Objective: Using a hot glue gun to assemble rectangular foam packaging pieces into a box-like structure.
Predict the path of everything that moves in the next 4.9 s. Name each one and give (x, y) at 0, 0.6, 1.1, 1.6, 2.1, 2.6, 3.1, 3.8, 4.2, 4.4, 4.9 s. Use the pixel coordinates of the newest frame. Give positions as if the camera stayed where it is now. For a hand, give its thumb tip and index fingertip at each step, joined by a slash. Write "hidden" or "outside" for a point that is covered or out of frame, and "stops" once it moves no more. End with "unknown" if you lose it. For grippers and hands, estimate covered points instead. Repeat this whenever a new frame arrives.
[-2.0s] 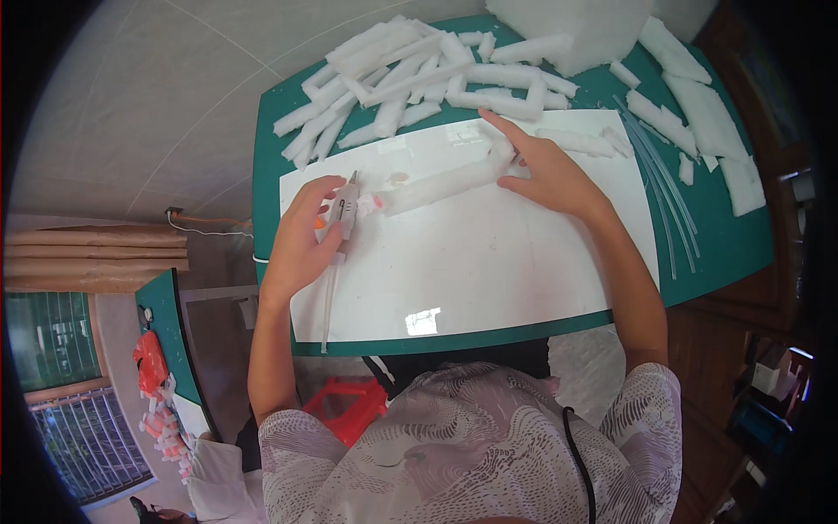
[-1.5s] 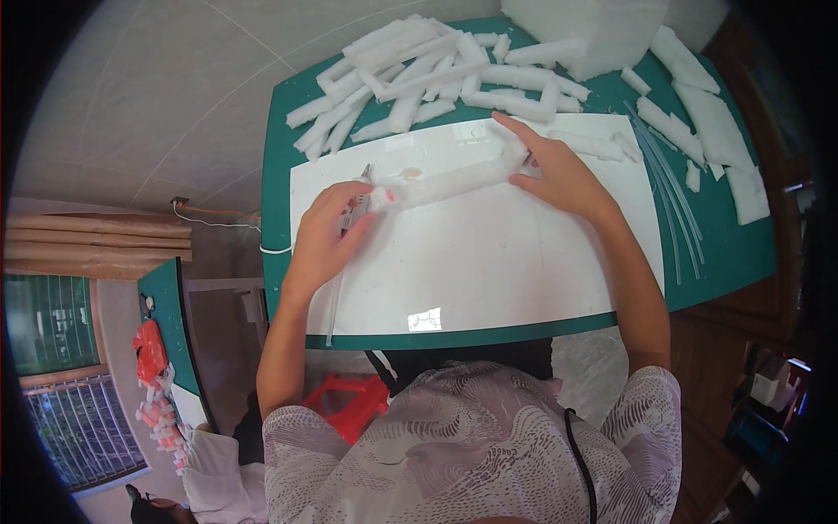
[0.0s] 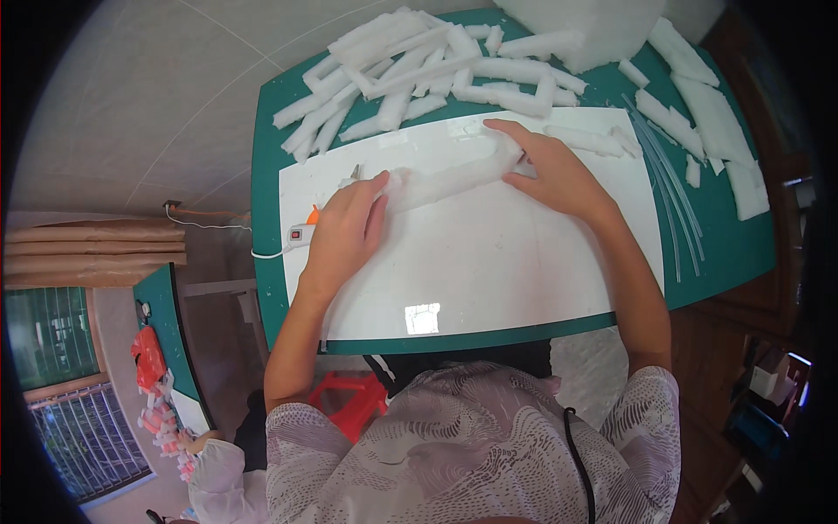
white hot glue gun: (327, 214) (327, 214) (327, 214) (327, 214) (277, 244) (290, 235) (297, 230) (293, 228) (372, 203) (434, 178) (469, 163)
left hand: (380, 201)/(381, 176) (335, 212)/(329, 175) (305, 245)/(306, 225) (310, 247)/(323, 213) (270, 277)/(270, 248) (304, 254)/(302, 238) (306, 249)/(298, 241) (306, 246)/(301, 236) (366, 229)/(352, 201) (415, 205)/(400, 179) (434, 191)/(422, 170)
right hand: (509, 177)/(488, 125) (509, 179)/(488, 126) (510, 176)/(494, 102) (508, 177)/(490, 107) (510, 175)/(492, 108) (509, 181)/(491, 112) (510, 178)/(489, 113) (508, 178)/(490, 115) (507, 178)/(495, 136) (506, 180)/(493, 145) (502, 179)/(487, 146)

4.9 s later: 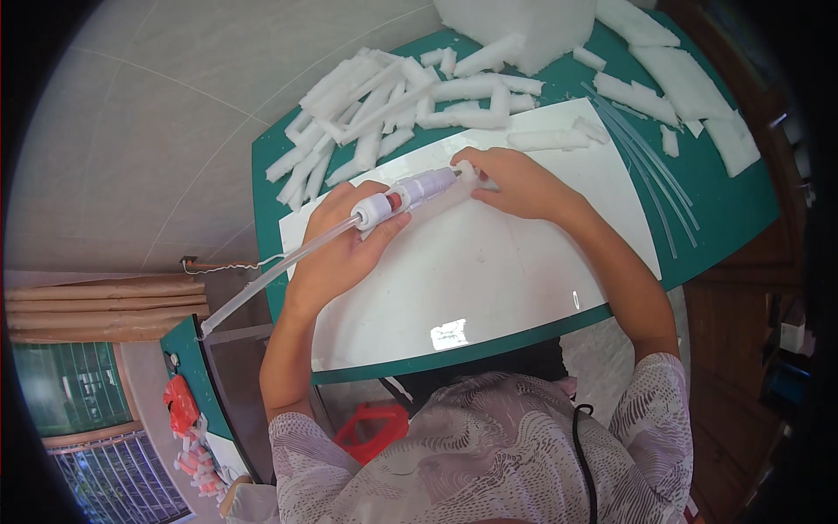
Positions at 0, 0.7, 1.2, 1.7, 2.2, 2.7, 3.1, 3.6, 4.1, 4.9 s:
white hot glue gun: (410, 194) (410, 198) (399, 294) (336, 295) stops
white foam base with raised ends: (435, 206) (435, 207) (419, 211) (419, 208) (403, 214) (420, 207) (433, 203) (416, 213) (432, 209) (434, 206)
white foam strip: (547, 139) (547, 139) (547, 139) (547, 139) (547, 139) (576, 124) (530, 138) (444, 168) (448, 184) (444, 178)
left hand: (405, 221)/(392, 204) (403, 224)/(390, 207) (381, 318)/(378, 293) (334, 316)/(321, 298) (318, 285)/(323, 260) (555, 142)/(565, 133) (551, 119)/(583, 108) (436, 184)/(458, 153) (438, 201)/(457, 172) (438, 199)/(454, 173)
right hand: (477, 194)/(457, 166) (476, 194)/(456, 165) (481, 194)/(463, 164) (482, 189)/(467, 161) (467, 194)/(452, 165) (457, 192)/(450, 162) (467, 201)/(451, 167) (474, 196)/(470, 171) (473, 196)/(473, 176) (468, 183)/(446, 150)

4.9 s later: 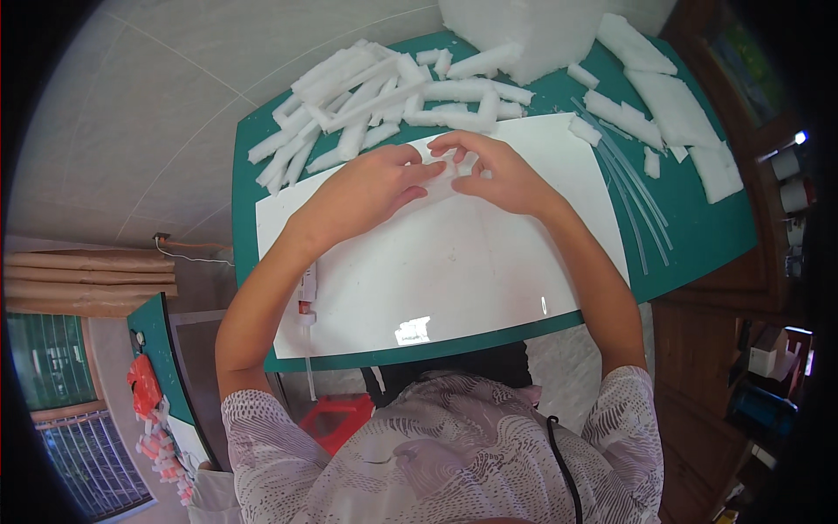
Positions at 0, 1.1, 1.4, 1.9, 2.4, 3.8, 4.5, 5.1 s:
white foam base with raised ends: (412, 202) (398, 207) stops
white foam strip: (426, 176) (403, 180) (400, 184) (397, 192) stops
left hand: (418, 195)/(436, 172) (342, 233)/(334, 199) (351, 227)/(343, 197) (360, 228)/(353, 194) (360, 230)/(354, 195) (364, 202)/(353, 204) (359, 207)/(345, 204) (330, 213)/(327, 192)
right hand: (449, 183)/(431, 148) (445, 161)/(437, 165) (445, 165)/(436, 167) (440, 174)/(431, 171) (439, 175)/(432, 171) (440, 173)/(435, 173) (436, 179)/(434, 178) (452, 145)/(440, 142)

